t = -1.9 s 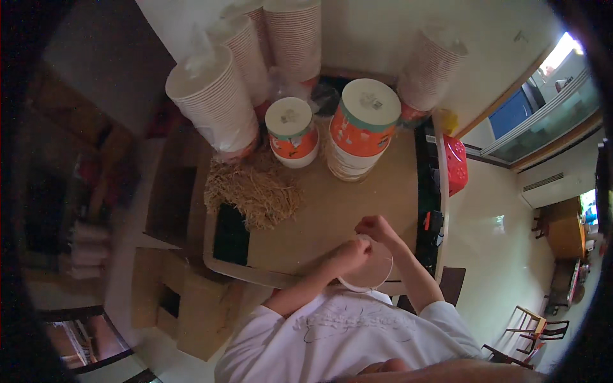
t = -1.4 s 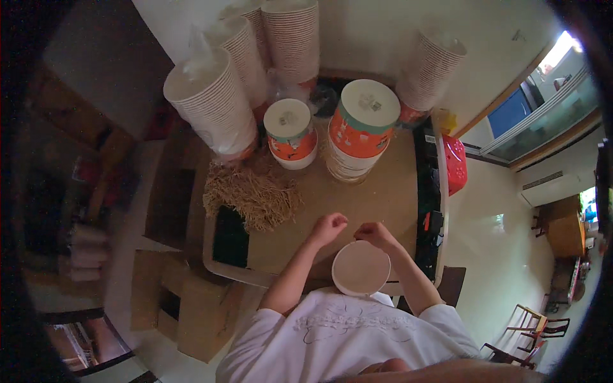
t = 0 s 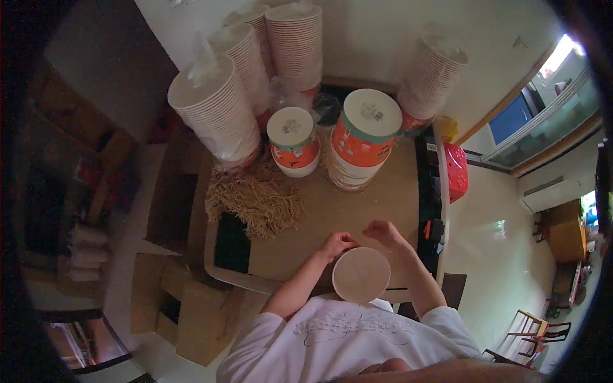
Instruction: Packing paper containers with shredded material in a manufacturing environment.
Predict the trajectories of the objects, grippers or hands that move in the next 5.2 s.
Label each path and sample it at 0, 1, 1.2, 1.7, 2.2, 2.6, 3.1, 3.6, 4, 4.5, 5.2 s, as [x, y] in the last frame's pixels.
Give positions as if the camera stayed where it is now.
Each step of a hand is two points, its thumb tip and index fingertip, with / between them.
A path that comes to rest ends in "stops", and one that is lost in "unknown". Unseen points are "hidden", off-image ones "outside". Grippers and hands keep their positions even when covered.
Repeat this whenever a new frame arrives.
left hand: [356, 244]/[355, 244] [356, 244]/[354, 243] [356, 243]/[354, 243] [355, 243]/[353, 243] [348, 235]/[348, 234] [346, 240]/[350, 238] [349, 247]/[352, 245] [353, 242]/[354, 244] stops
right hand: [367, 232]/[368, 232] [363, 239]/[360, 236] [364, 241]/[362, 239] [363, 238]/[365, 239] [360, 239]/[360, 240] [361, 237]/[360, 239] [357, 239]/[357, 241] [358, 241]/[358, 242] [363, 239]/[362, 240] [363, 245]/[359, 241] [359, 240]/[359, 241]

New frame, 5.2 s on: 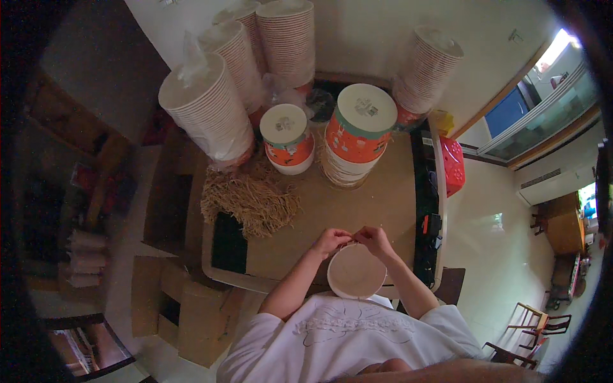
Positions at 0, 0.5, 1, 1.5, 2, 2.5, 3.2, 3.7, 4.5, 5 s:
left hand: [350, 238]/[353, 237] [350, 235]/[353, 234] [350, 231]/[352, 231] stops

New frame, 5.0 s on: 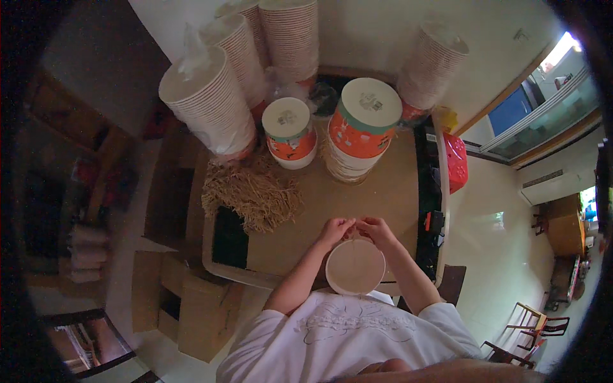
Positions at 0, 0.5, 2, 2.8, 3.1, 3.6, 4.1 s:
left hand: [354, 223]/[352, 228] [349, 224]/[348, 226] [347, 222]/[347, 224] [347, 225]/[346, 223] [347, 226]/[347, 224] [344, 224]/[342, 224] [339, 222]/[336, 220]

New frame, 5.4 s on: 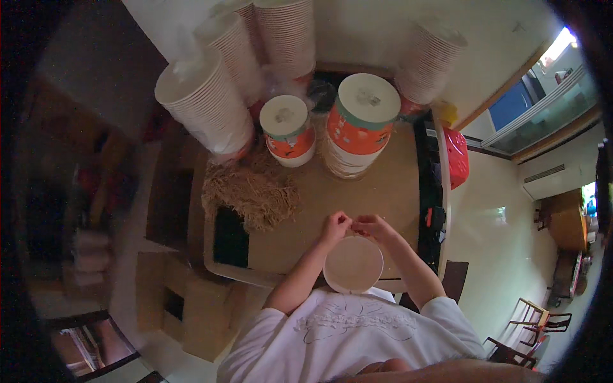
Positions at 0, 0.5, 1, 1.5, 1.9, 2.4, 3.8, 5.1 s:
white paper bucket: [352, 265] [349, 267] [350, 269] [351, 268] [344, 266] [340, 268] stops
tan twine handle cord: [350, 233] [346, 235] [359, 239] [363, 238] [354, 236] stops
left hand: [350, 220]/[346, 223] [341, 215]/[338, 220] [358, 233]/[354, 234] [363, 234]/[361, 231] [361, 220]/[361, 219] [361, 224]/[360, 223] [358, 242]/[355, 242] [358, 244]/[356, 244]
right hand: [354, 226]/[352, 230] [357, 234]/[354, 236] [360, 237]/[359, 239] [367, 238]/[365, 236] [363, 243]/[358, 240] [361, 237]/[357, 235] [359, 233]/[359, 232] [364, 230]/[365, 229]

